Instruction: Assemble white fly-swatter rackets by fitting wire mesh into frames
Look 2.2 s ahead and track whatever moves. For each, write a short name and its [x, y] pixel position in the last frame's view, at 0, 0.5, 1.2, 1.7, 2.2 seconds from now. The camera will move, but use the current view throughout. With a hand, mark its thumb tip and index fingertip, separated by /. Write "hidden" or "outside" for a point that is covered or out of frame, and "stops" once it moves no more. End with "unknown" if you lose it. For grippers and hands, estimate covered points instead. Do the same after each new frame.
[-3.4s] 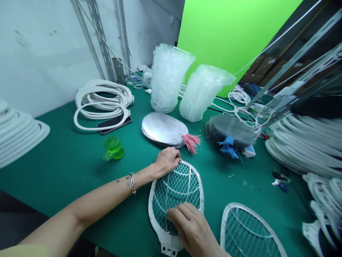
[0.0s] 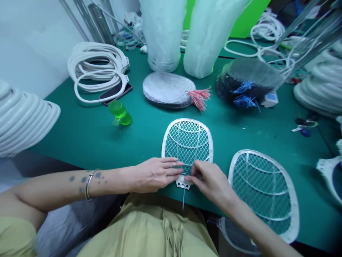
left hand: [167, 181]/[181, 177] [168, 169]/[185, 166] [177, 80]/[172, 75] [176, 86]/[169, 81] [158, 80]/[165, 73]
right hand: [187, 178]/[195, 179] [187, 175]/[193, 164] [198, 101]/[198, 103] [187, 86]/[191, 85] [191, 58]/[190, 75]

